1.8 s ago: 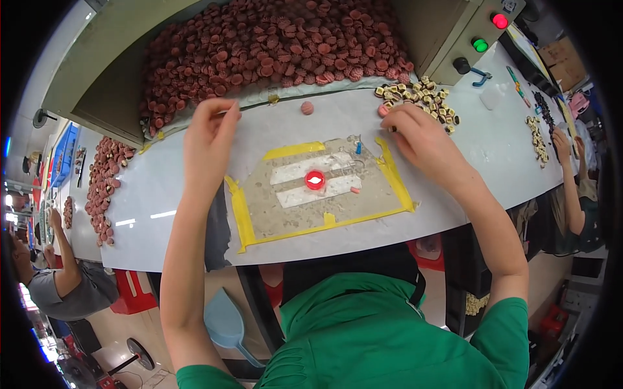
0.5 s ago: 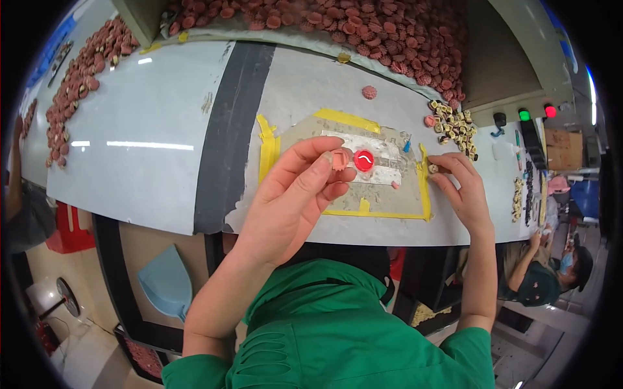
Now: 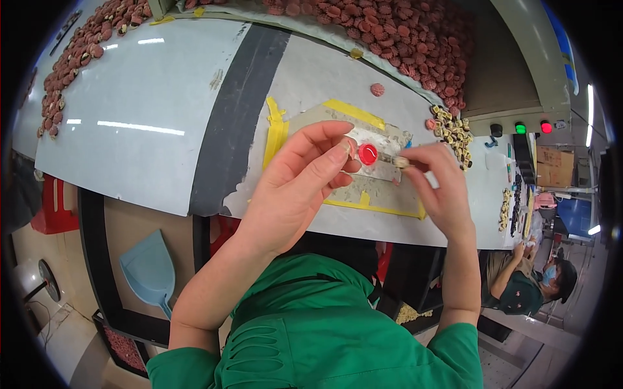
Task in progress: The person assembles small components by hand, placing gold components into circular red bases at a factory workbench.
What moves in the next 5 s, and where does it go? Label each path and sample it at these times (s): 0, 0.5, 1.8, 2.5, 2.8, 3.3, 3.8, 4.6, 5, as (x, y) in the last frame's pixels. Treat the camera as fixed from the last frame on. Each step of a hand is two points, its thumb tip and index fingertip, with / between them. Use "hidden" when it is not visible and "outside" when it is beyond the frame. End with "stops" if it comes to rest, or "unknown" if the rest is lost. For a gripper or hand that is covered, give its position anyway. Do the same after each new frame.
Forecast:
round red base: (349, 149) (358, 152) (385, 188) (397, 193) (399, 196) (355, 186) hidden hidden hidden
gold and black component: (401, 161) (382, 151) (386, 185) (393, 191) (395, 194) (359, 188) hidden hidden hidden
round red base: (377, 89) (377, 89) (377, 89) (377, 89) (377, 89) (377, 89) (377, 89) (350, 124) (331, 150)
left hand: (338, 151)/(350, 128) (353, 160)/(360, 139) (395, 189)/(386, 142) (389, 179)/(394, 156) (392, 184)/(394, 160) (360, 200)/(369, 165) (127, 30)/(131, 14) (355, 81)/(357, 73) (363, 157)/(371, 134)
right hand: (410, 171)/(409, 157) (388, 162)/(388, 151) (385, 203)/(390, 179) (404, 200)/(398, 185) (410, 206)/(398, 188) (423, 195)/(419, 171) (450, 176)/(449, 163) (446, 145)/(447, 132) (458, 146)/(460, 133)

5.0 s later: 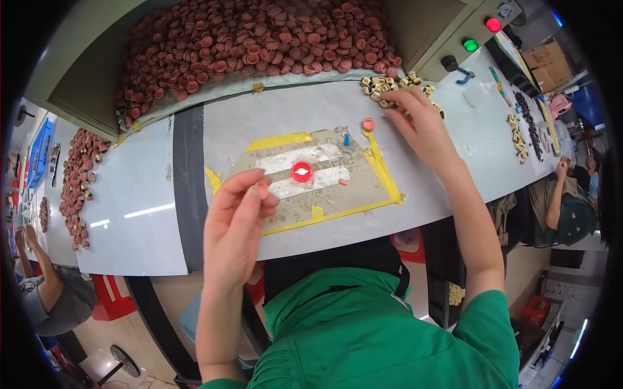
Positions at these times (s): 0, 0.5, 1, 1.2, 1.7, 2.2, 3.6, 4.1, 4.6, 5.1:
round red base: (263, 191) (272, 191) (264, 190) (265, 189) (266, 189) (264, 188) (303, 204) (305, 204) (311, 205) (311, 201)
gold and black component: (386, 103) (394, 139) (406, 144) (406, 144) (404, 148) (298, 172) (303, 202) (294, 206) (303, 205) (308, 200)
left hand: (255, 198)/(262, 173) (261, 201)/(269, 173) (246, 197)/(258, 171) (246, 196)/(258, 169) (247, 195)/(261, 167) (252, 198)/(258, 170) (279, 198)/(279, 164) (289, 200)/(289, 168) (296, 201)/(303, 172) (299, 191)/(312, 170)
right hand: (394, 114)/(390, 100) (398, 148)/(393, 138) (413, 149)/(412, 138) (411, 149)/(412, 137) (412, 151)/(412, 142) (309, 180)/(309, 167) (296, 229)/(289, 199) (308, 219)/(296, 192) (320, 207)/(311, 198) (345, 203)/(330, 188)

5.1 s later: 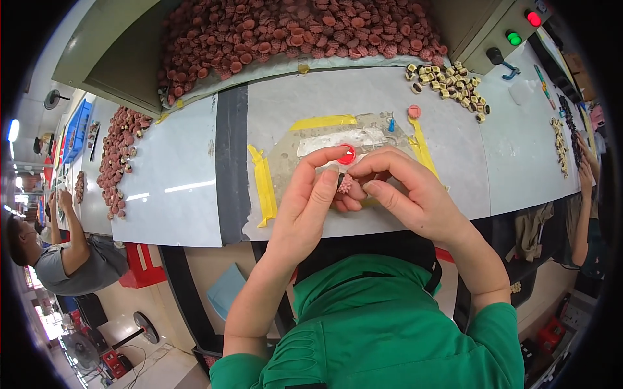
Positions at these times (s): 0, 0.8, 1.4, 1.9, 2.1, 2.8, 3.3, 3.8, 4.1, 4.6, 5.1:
round red base: (346, 184) (204, 165) (145, 159) stops
round red base: (414, 112) (414, 112) (409, 110) (283, 133) (287, 166) (305, 168) (320, 170) (324, 177) (327, 173) (326, 177) (336, 189)
gold and black component: hidden hidden hidden (427, 130) (422, 134) (331, 159) (329, 161) (317, 180) (320, 176) (315, 182) (321, 190)
left hand: (331, 171)/(347, 152) (276, 175)/(276, 158) (421, 115)/(419, 100) (288, 136)/(293, 116) (278, 175)/(281, 147) (287, 182)/(291, 155) (293, 180)/(305, 160) (304, 191)/(308, 167) (304, 186)/(313, 162) (302, 183)/(315, 159) (324, 189)/(310, 143)
right hand: (376, 187)/(362, 171) (444, 164)/(439, 158) (445, 100)/(448, 89) (438, 136)/(432, 128) (434, 139)/(426, 127) (347, 160)/(333, 152) (339, 167)/(328, 154) (322, 187)/(317, 168) (325, 181)/(321, 166) (321, 190)/(316, 174) (322, 204)/(316, 181)

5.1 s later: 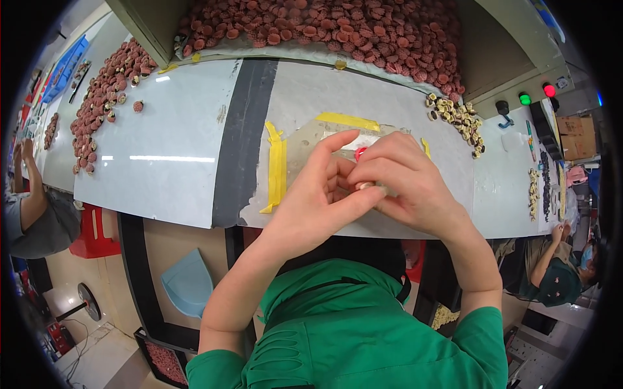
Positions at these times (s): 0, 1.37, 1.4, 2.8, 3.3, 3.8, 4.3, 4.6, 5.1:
round red base: hidden hidden hidden (347, 160) (341, 160) (348, 162) (350, 160) (357, 166) (365, 172)
gold and black component: hidden (478, 150) (475, 147) (410, 156) (366, 156) (371, 154) (359, 160) (364, 163) (368, 173)
left hand: (371, 184)/(354, 135) (202, 85)/(201, 67) (217, 78)/(217, 59) (338, 156)/(349, 140) (327, 162)/(341, 142) (331, 162)/(347, 146) (347, 172)/(348, 150) (348, 173)/(346, 152) (354, 185)/(351, 163)
right hand: (362, 198)/(364, 174) (477, 160)/(480, 148) (474, 157)/(475, 146) (419, 162)/(417, 152) (381, 166)/(377, 153) (386, 162)/(380, 150) (371, 172)/(365, 153) (377, 171)/(371, 155) (381, 180)/(379, 162)

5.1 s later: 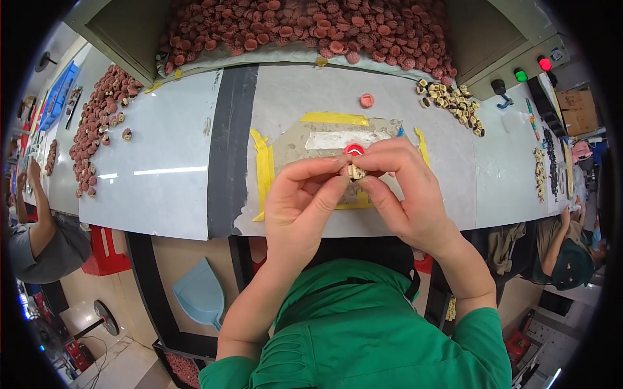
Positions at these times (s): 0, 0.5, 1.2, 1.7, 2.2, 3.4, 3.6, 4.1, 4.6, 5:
round red base: (348, 172) (360, 178) (364, 179) (381, 181) (374, 180) (156, 125) (131, 121) stops
gold and black component: (355, 172) (369, 179) (376, 180) (386, 182) (381, 178) hidden hidden hidden hidden hidden
round red base: (366, 100) (366, 100) (366, 100) (366, 100) (366, 100) (366, 100) (366, 100) (309, 95) (318, 153) (318, 161)
gold and black component: hidden hidden hidden hidden hidden (434, 100) (435, 107) (440, 125) (427, 127) (354, 154)
left hand: (342, 185)/(336, 163) (357, 196)/(355, 181) (360, 186)/(334, 135) (384, 178)/(371, 140) (376, 174)/(376, 146) (158, 124)/(153, 111) (250, 103)/(249, 76) (326, 99)/(322, 86) (322, 161)/(318, 135) (316, 172)/(320, 142)
right hand: (369, 177)/(365, 159) (374, 189)/(371, 171) (367, 200)/(368, 178) (385, 195)/(381, 167) (395, 186)/(385, 170) (438, 112)/(436, 98) (431, 116)/(430, 107) (451, 123)/(446, 117) (437, 131)/(435, 123) (376, 164)/(367, 148)

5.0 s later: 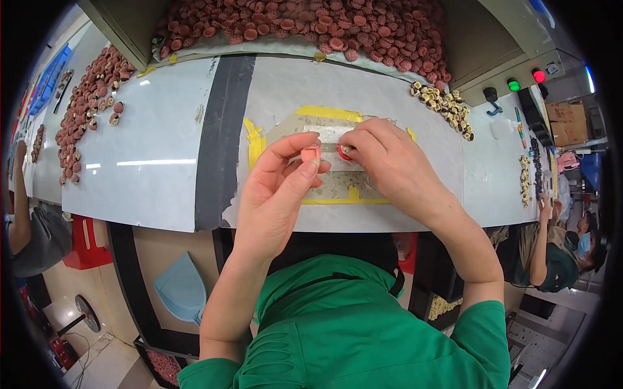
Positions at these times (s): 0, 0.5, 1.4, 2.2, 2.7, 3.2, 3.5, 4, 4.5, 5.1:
round red base: (311, 155) (327, 156) (348, 175) (360, 176) (356, 175) hidden hidden hidden hidden hidden
gold and black component: (347, 149) (360, 145) (353, 172) (355, 172) (354, 174) hidden hidden hidden hidden hidden
round red base: hidden hidden hidden hidden hidden hidden hidden (292, 74) (263, 61) (281, 99)
gold and black component: hidden hidden hidden hidden hidden (423, 88) (419, 124) (421, 127) (418, 130) (414, 129)
left hand: (311, 164)/(315, 134) (317, 160)/(326, 142) (332, 170)/(324, 128) (350, 162)/(356, 137) (350, 165)/(354, 139) (142, 92)/(140, 75) (334, 50)/(333, 34) (293, 89)/(297, 79) (247, 73)/(247, 53) (280, 104)/(289, 89)
right hand: (368, 160)/(361, 143) (373, 149)/(364, 135) (347, 184)/(349, 153) (370, 186)/(359, 161) (369, 181)/(355, 164) (427, 98)/(427, 86) (422, 131)/(429, 125) (426, 137)/(427, 125) (424, 139)/(421, 129) (424, 134)/(418, 126)

